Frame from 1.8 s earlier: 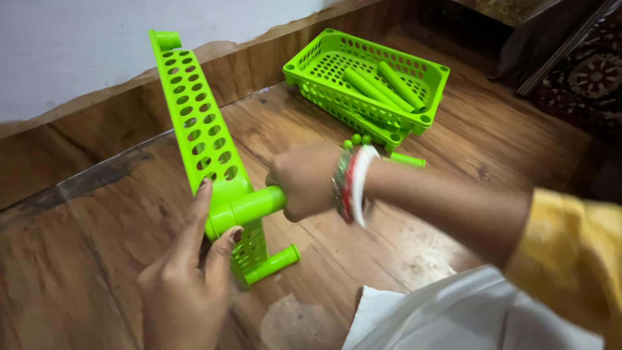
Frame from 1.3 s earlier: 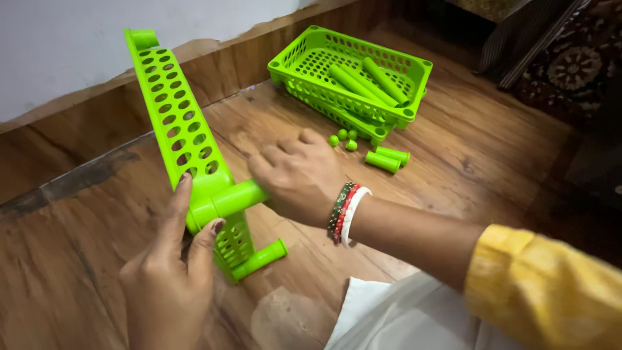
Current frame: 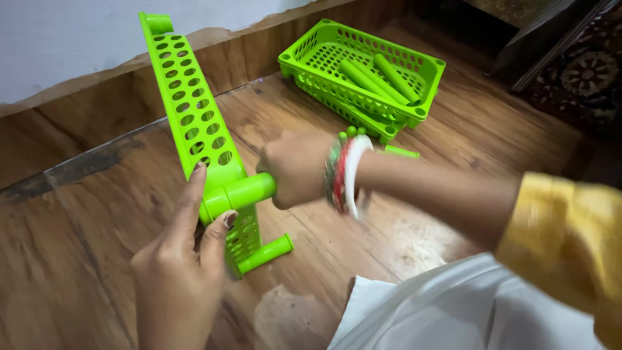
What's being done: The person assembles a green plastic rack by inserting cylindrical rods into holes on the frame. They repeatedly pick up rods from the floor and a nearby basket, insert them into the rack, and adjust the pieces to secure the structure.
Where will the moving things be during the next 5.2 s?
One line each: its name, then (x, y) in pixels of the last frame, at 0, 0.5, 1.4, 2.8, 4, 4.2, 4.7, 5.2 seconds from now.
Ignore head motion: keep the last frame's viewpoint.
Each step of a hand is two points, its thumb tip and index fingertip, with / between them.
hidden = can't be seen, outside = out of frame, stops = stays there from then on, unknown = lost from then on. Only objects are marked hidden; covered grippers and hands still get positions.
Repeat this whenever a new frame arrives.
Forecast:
short green plastic rod: (254, 190) (254, 186) (259, 185) (254, 187) (252, 179) (254, 179) (256, 178) (248, 178)
left hand: (226, 213)/(198, 167) (225, 213)/(199, 165) (228, 215)/(204, 166) (227, 217)/(201, 171) (229, 207)/(202, 159) (229, 206)/(205, 157) (231, 203)/(206, 156) (226, 206)/(200, 158)
right hand: (282, 197)/(283, 190) (266, 176)/(274, 170) (274, 176)/(282, 169) (288, 215)/(293, 195) (276, 178)/(276, 169) (274, 189)/(276, 182) (269, 171)/(272, 161) (284, 207)/(290, 185)

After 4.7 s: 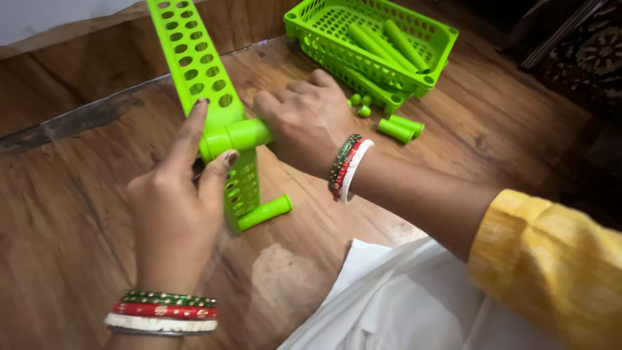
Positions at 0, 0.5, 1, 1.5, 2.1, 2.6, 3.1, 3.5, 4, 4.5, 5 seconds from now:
green perforated rack tray: (209, 97) (202, 96) (200, 91) (196, 94) (196, 85) (194, 94) (189, 87) (192, 90) (202, 87) stops
right hand: (267, 127)/(271, 116) (282, 166)/(289, 145) (273, 132)/(275, 121) (273, 150)/(274, 137) (287, 148)/(284, 138) (271, 125)/(275, 117) (292, 152)/(287, 141) (268, 127)/(276, 115) (293, 153)/(293, 142) (274, 126)/(277, 114) (287, 160)/(293, 144)

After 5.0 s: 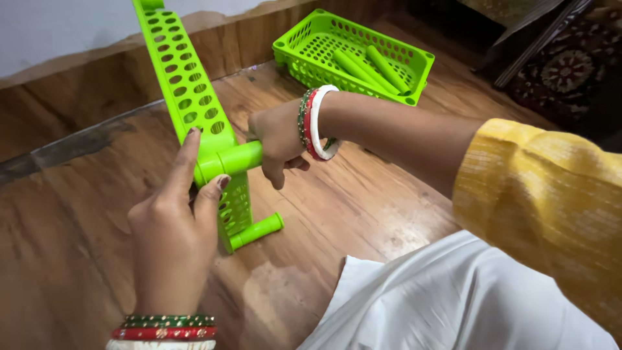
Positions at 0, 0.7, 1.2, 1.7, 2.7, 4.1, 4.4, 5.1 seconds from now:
green perforated rack tray: (201, 121) (206, 119) (203, 122) (208, 119) (199, 122) (186, 112) (178, 107) (155, 125)
short green plastic rod: (245, 156) (250, 156) (250, 156) (255, 157) (248, 164) (266, 218) (272, 237) (250, 237)
left hand: (220, 181)/(195, 133) (217, 177)/(194, 127) (217, 179)/(193, 130) (222, 179)/(198, 128) (214, 185)/(191, 133) (226, 160)/(227, 161) (240, 198)/(235, 201) (237, 234)/(231, 227)
right hand: (280, 182)/(286, 167) (264, 160)/(268, 153) (263, 161)/(270, 145) (274, 164)/(279, 153) (279, 184)/(278, 172) (264, 186)/(253, 153) (266, 204)/(252, 151) (259, 212)/(254, 196)

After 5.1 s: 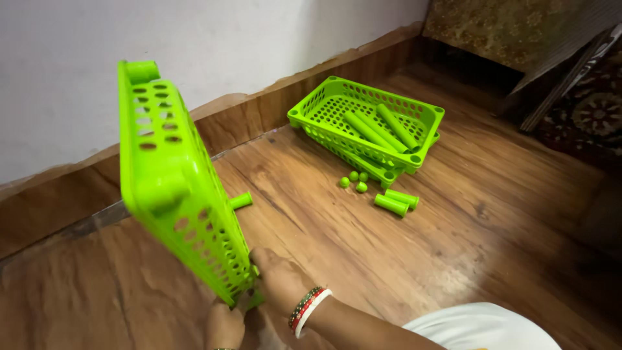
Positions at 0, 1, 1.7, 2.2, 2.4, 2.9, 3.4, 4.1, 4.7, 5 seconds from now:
green perforated rack tray: (185, 190) (187, 192) (208, 216) (208, 216) (208, 216) (208, 216) (212, 179) (222, 182) stops
short green plastic rod: (258, 296) (273, 285) (284, 280) stops
short green plastic rod: (391, 205) (391, 205) (391, 205) (394, 207) (390, 212) (368, 172) (266, 177) (263, 176) (263, 173) (268, 180)
left hand: (248, 291)/(244, 284) (293, 292)/(276, 289) (355, 203)/(350, 202) (359, 206)/(355, 211) (354, 212)/(352, 225) (353, 211)/(349, 184) (198, 211)/(187, 171) (192, 212)/(184, 177) (194, 218)/(186, 181) (189, 219)/(184, 183)
right hand: (259, 277)/(255, 261) (325, 312)/(317, 283) (405, 199)/(409, 191) (410, 208)/(400, 195) (406, 223)/(397, 200) (372, 180)/(369, 162) (265, 195)/(260, 160) (263, 190)/(254, 158) (261, 186)/(253, 155) (265, 190)/(259, 159)

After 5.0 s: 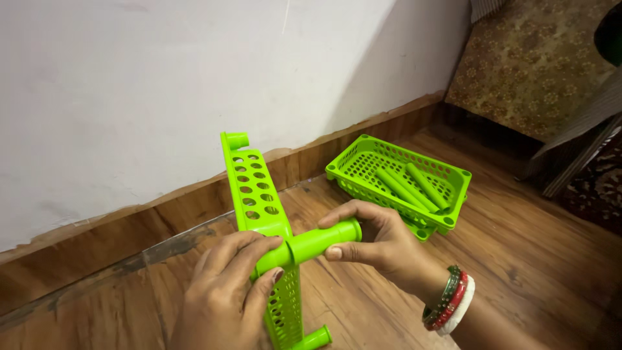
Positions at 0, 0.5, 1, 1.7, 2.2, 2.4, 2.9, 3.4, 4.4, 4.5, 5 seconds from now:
green perforated rack tray: (264, 233) (265, 232) (266, 229) (263, 242) (263, 241) (262, 240) (255, 239) (253, 241) (248, 236) (252, 230) (251, 232)
short green plastic rod: (326, 239) (319, 241) (308, 240) (308, 248) (306, 252) (309, 249) (295, 250) (302, 248) (290, 249) stops
left hand: (272, 272)/(272, 241) (275, 273)/(274, 242) (266, 237)/(250, 192) (263, 196)/(240, 162) (262, 196)/(225, 163) (260, 201)/(226, 163) (249, 196)/(222, 167) (248, 197)/(225, 167) (253, 196)/(232, 167) (254, 192)/(229, 166) (257, 194)/(249, 169)
right hand: (333, 250)/(326, 222) (326, 252)/(318, 227) (307, 252)/(317, 223) (298, 217)/(316, 256) (312, 225)/(321, 232) (306, 230)/(320, 256) (313, 254)/(314, 224) (300, 212)/(309, 240) (314, 275)/(305, 251) (315, 245)/(316, 226) (314, 251)/(310, 237)

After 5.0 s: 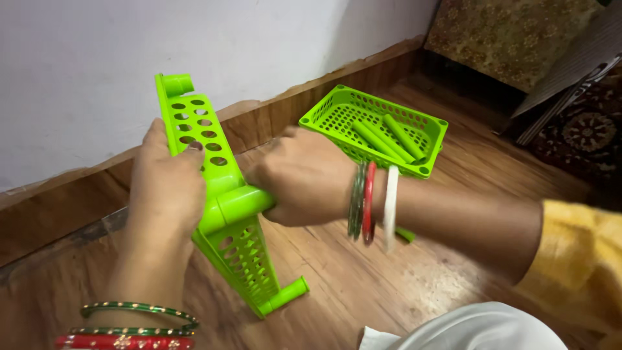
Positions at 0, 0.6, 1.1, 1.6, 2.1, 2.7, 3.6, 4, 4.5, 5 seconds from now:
left hand: (197, 145)/(187, 116) (201, 140)/(200, 118) (198, 140)/(186, 113) (197, 143)/(171, 116) (192, 146)/(175, 118) (192, 145)/(156, 118) (189, 147)/(154, 119) (191, 143)/(160, 115) (190, 144)/(161, 115) (191, 148)/(158, 120)
right hand: (268, 205)/(263, 190) (266, 180)/(258, 164) (281, 223)/(262, 206) (275, 195)/(277, 184) (269, 176)/(276, 173) (283, 223)/(289, 203) (276, 218)/(285, 196) (275, 181)/(282, 174) (270, 188)/(271, 182) (289, 206)/(292, 201)

